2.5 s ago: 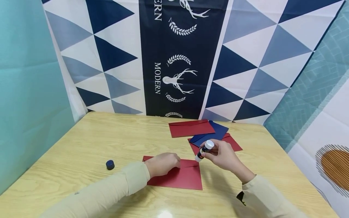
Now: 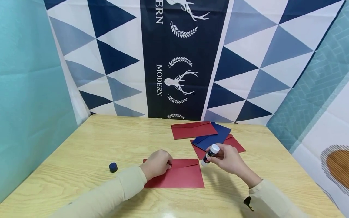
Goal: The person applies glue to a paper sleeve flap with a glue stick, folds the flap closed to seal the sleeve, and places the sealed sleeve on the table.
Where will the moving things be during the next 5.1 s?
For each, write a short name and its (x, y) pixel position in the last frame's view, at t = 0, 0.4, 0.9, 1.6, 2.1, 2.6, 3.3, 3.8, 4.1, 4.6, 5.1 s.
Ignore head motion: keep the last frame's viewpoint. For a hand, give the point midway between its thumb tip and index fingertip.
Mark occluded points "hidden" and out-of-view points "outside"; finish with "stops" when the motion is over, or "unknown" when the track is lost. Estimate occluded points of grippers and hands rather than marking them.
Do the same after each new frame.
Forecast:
red paper envelope: (172, 173) (172, 174) (172, 174) (171, 174) (171, 173) (171, 173) (171, 173) (171, 173) (171, 172) (170, 165) (164, 135)
glue stick: (210, 155) (210, 155) (212, 156) (212, 155) (211, 154) (209, 153) (211, 153) (214, 153) (216, 153) (220, 155) (218, 156)
left hand: (176, 167) (179, 165) (181, 166) (188, 165) (174, 164) (172, 162) (164, 163) (154, 166) (152, 168) (153, 153) (150, 129)
right hand: (213, 156) (212, 156) (214, 157) (214, 155) (213, 155) (211, 154) (214, 153) (217, 153) (218, 153) (223, 154) (221, 156)

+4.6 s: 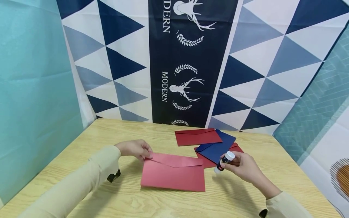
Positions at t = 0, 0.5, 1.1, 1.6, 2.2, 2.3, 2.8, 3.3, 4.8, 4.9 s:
red paper envelope: (173, 172) (168, 140) (166, 143) stops
glue stick: (224, 163) (222, 164) (219, 161) (208, 153) (197, 155) (197, 156) (190, 157) (185, 156) (183, 161) (183, 160)
left hand: (156, 158) (154, 134) (153, 132) (195, 153) (204, 159) (202, 160) (196, 159) (191, 158) (184, 163) (185, 162)
right hand: (227, 163) (225, 164) (222, 161) (212, 154) (202, 156) (201, 156) (203, 148) (198, 150) (195, 159) (195, 158)

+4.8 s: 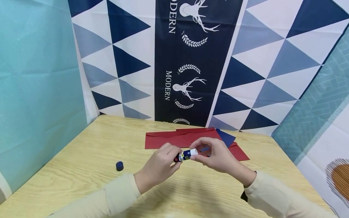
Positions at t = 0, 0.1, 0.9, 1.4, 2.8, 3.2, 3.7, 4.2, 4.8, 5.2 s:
glue stick: (185, 156) (185, 155) (185, 164) (183, 158) (183, 156) (182, 159) (185, 164) (186, 164) (186, 154) (183, 157)
left hand: (187, 158) (187, 157) (188, 169) (187, 161) (184, 158) (186, 163) (186, 168) (189, 166) (184, 154) (184, 156)
right hand: (197, 154) (197, 153) (195, 163) (196, 152) (197, 154) (198, 157) (197, 162) (193, 163) (195, 156) (187, 159)

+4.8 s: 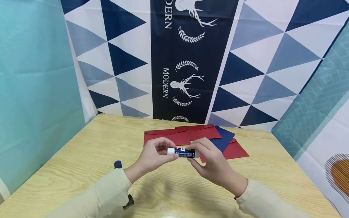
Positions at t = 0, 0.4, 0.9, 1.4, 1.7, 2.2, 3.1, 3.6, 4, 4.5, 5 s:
glue stick: (184, 153) (181, 156) (180, 162) (183, 162) (184, 162) (182, 163) (177, 159) (177, 159) (177, 159) (176, 160) (174, 165)
dark blue glue stick cap: (118, 165) (118, 165) (118, 165) (118, 165) (118, 161) (119, 163) (165, 148) (166, 147) (164, 149) (166, 153) (166, 158)
left hand: (182, 152) (181, 155) (180, 159) (141, 154) (126, 162) (126, 163) (169, 148) (172, 146) (172, 148) (174, 152) (173, 158)
right hand: (193, 155) (185, 158) (184, 166) (188, 164) (189, 163) (187, 164) (181, 160) (180, 160) (180, 161) (180, 164) (177, 167)

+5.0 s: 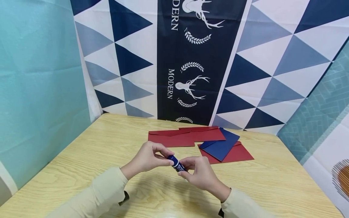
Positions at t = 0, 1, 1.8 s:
glue stick: (179, 167) (184, 157) (159, 145)
dark blue glue stick cap: (172, 160) (186, 145) (167, 139)
left hand: (179, 159) (187, 158) (166, 151)
right hand: (182, 169) (188, 157) (203, 153)

